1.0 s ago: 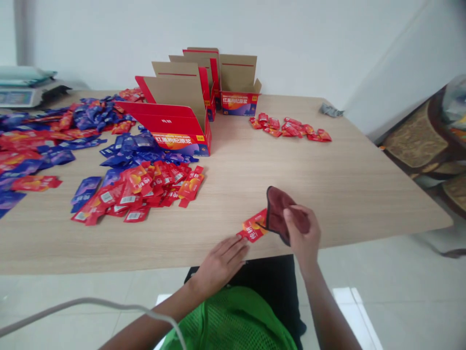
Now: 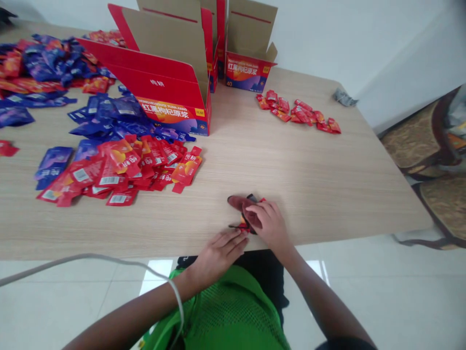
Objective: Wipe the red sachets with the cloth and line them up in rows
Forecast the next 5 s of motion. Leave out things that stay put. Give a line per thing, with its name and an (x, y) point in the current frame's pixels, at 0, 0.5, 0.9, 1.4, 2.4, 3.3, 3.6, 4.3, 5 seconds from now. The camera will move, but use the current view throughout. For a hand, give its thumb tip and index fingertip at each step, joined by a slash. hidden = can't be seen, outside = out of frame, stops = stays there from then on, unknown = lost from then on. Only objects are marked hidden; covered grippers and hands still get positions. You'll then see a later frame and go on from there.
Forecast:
dark brown cloth: (248, 211) (247, 211) (263, 194) (238, 219) (305, 202) (306, 202) (307, 201) (240, 205) (238, 223)
red sachet: (245, 225) (244, 230) (255, 219) (260, 211) (256, 220) (245, 219) (246, 216) (244, 225) (244, 211)
left hand: (239, 252)/(249, 243) (239, 252)/(249, 243) (240, 251)/(249, 243) (241, 250)/(248, 244) (238, 249)/(250, 238) (247, 200)/(249, 191) (248, 253)/(252, 235) (236, 255)/(247, 247) (237, 254)/(246, 249)
right hand: (248, 216)/(245, 211) (253, 213)/(250, 205) (268, 198)/(266, 192) (240, 222)/(236, 216) (310, 200)/(315, 198) (312, 201)/(317, 199) (313, 200)/(317, 199) (243, 212)/(239, 207) (243, 228)/(237, 224)

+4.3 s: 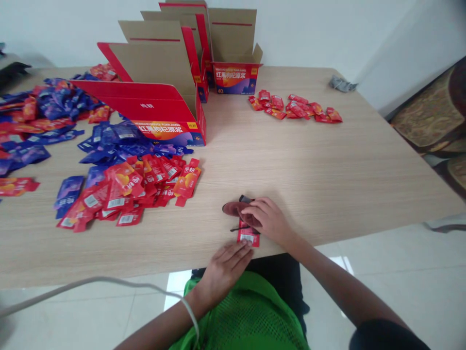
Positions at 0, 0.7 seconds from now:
dark brown cloth: (243, 212) (242, 230)
red sachet: (249, 231) (248, 217)
right hand: (247, 219)/(242, 214) (248, 235)/(242, 232)

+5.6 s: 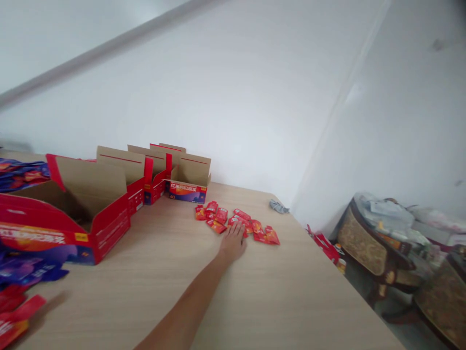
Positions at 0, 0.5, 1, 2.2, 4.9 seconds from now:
red sachet: (239, 228) (233, 240) outside outside outside
small bunch of red sachets: (237, 221) (237, 221) (237, 221) (237, 221) (237, 266)
left hand: (243, 241)/(244, 226) (237, 255)/(244, 248) outside outside unknown

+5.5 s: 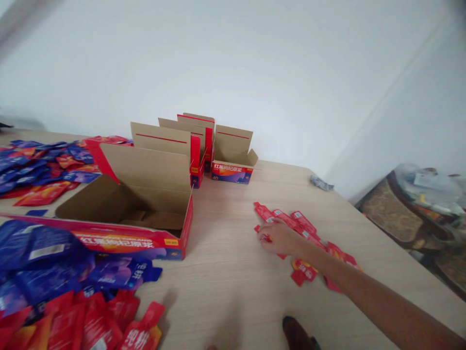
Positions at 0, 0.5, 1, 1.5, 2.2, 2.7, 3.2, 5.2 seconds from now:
dark brown cloth: (299, 335) (299, 335) outside outside outside outside outside hidden
red sachet: (265, 234) (275, 252) (278, 260) stops
right hand: (265, 242)/(260, 243) (285, 283)/(284, 266) outside outside outside unknown

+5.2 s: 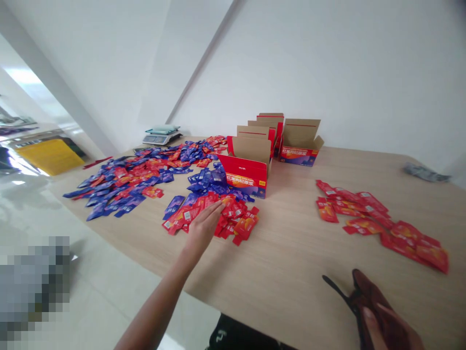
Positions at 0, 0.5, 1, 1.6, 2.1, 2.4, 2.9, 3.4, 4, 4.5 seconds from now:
dark brown cloth: hidden hidden (372, 312) (353, 313) (366, 321) (386, 338) (391, 317) (289, 280) (282, 288) (312, 240)
red sachet: (218, 203) (245, 220) (247, 219) hidden hidden hidden hidden hidden hidden hidden
red sachet: (327, 210) (327, 210) (327, 210) (334, 205) (321, 222) (308, 271) (296, 289) (294, 291) (294, 279) (294, 287)
left hand: (219, 216)/(227, 206) (240, 224)/(249, 217) (241, 230)/(251, 222) (351, 233)/(346, 221) (331, 246)/(330, 230) (310, 302)/(320, 287) outside/(303, 336) (283, 339)/(297, 330) (281, 331)/(295, 328) (283, 332)/(296, 326)

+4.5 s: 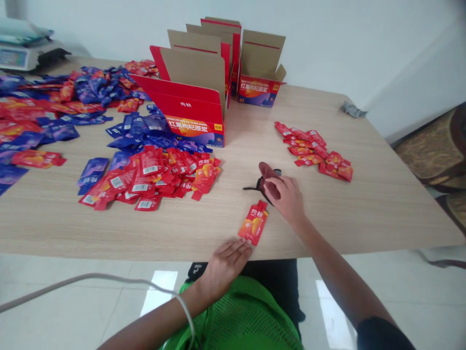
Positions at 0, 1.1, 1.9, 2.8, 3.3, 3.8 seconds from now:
dark brown cloth: (269, 182) (248, 223) (304, 183) (308, 210) stops
red sachet: (253, 225) (256, 218) (255, 224) (224, 223) (187, 175) (195, 177)
left hand: (244, 259)/(255, 251) (245, 259)/(253, 253) (258, 262)/(259, 244) (209, 238)/(222, 223) (192, 185)/(196, 178) (218, 200)/(217, 193)
right hand: (268, 188)/(266, 183) (250, 233)/(248, 226) (298, 188)/(306, 183) (305, 210)/(310, 206) stops

